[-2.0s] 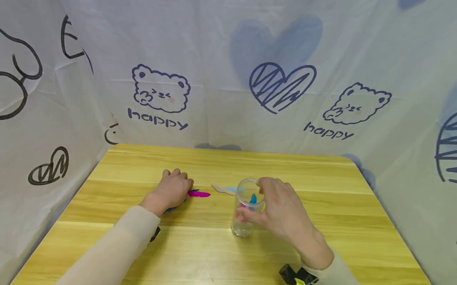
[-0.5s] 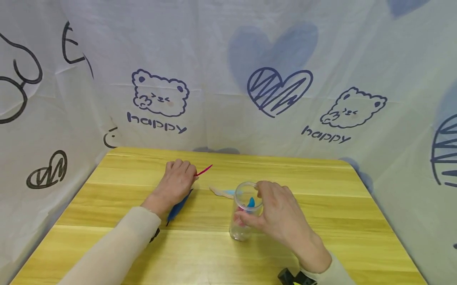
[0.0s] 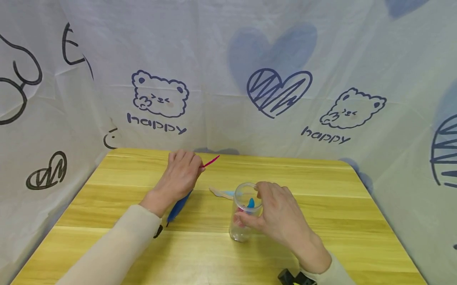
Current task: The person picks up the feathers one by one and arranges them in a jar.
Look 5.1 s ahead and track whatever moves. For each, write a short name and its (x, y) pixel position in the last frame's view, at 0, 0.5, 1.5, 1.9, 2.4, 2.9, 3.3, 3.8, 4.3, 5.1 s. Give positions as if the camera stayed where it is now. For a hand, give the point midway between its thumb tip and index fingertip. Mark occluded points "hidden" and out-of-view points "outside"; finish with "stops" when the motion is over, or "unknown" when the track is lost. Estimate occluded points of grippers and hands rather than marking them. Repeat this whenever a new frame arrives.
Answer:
magenta feather: (209, 163) (232, 155) (262, 175) (262, 177) (260, 181) (257, 185) (240, 224) stops
left hand: (201, 165) (222, 162) (246, 178) (248, 183) (247, 188) (245, 189) (246, 189) (245, 188) (231, 178) (190, 190)

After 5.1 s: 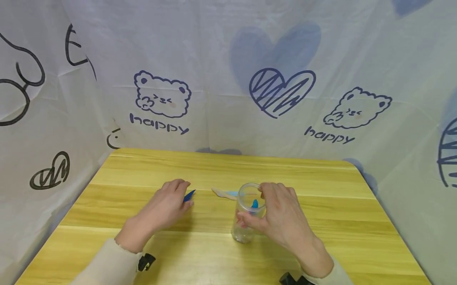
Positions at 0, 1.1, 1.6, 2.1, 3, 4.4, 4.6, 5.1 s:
dark blue feather: (188, 197) (194, 181) (191, 184) (194, 183) (198, 182) (213, 161) (217, 160) (228, 159)
left hand: (192, 190) (198, 191) (186, 176) (188, 184) (189, 182) (202, 165) (206, 163) (215, 163)

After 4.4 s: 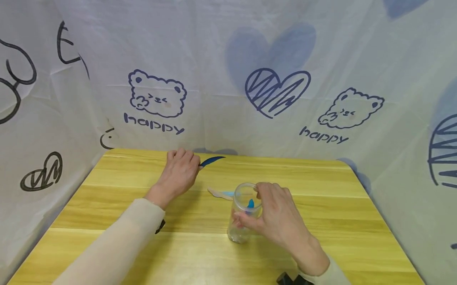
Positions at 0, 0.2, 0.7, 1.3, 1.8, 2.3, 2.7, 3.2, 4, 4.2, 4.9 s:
dark blue feather: (208, 162) (213, 160) (224, 159) (254, 158) (271, 175) (266, 189) (251, 203) (236, 221) (240, 206) (241, 200) (236, 221)
left hand: (198, 165) (202, 163) (211, 163) (236, 163) (251, 177) (246, 193) (245, 195) (247, 195) (243, 192) (245, 189) (246, 196)

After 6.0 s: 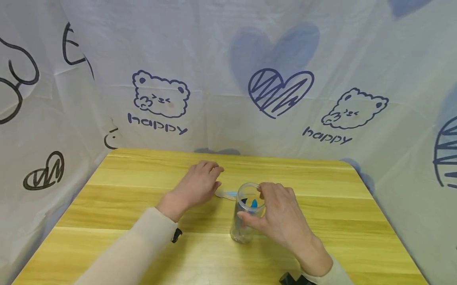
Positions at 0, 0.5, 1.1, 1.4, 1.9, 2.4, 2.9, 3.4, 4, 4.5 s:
light blue feather: (233, 194) (233, 195) (211, 188) (212, 188) (208, 187) (220, 189) (210, 189) (213, 188) (213, 191) (215, 183)
pale pink feather: (222, 195) (214, 190) (198, 180) (188, 177) stops
left hand: (221, 175) (228, 199) (198, 185) (204, 184) (228, 201) (209, 206) (196, 201) (204, 188) (204, 188) (205, 184)

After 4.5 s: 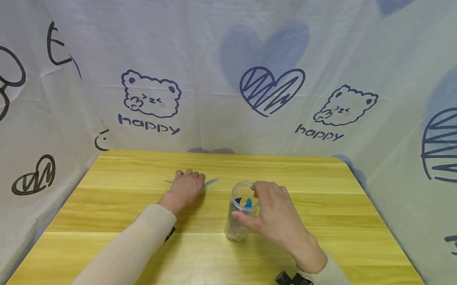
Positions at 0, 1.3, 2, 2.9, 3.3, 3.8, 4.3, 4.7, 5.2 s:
light blue feather: (209, 183) (230, 155) (259, 168) (250, 194) (236, 225) stops
left hand: (199, 183) (222, 161) (249, 177) (241, 192) (241, 192) (241, 189) (211, 163) (191, 166) (191, 179)

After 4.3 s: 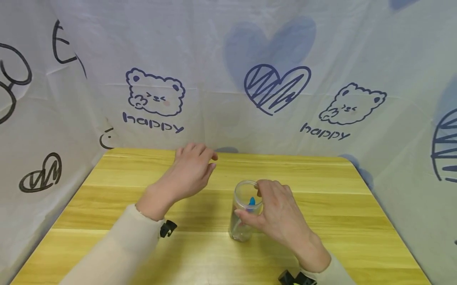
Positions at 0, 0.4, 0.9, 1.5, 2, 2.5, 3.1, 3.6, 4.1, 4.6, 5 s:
pale pink feather: (180, 179) (180, 179) (180, 179) (182, 182) (185, 187) (199, 186) (203, 197) (208, 195) (208, 201) (210, 192) (207, 173)
left hand: (215, 162) (194, 165) (195, 178) (209, 183) (216, 191) (206, 205) (188, 191) (200, 191) (199, 190) (198, 188) (203, 172)

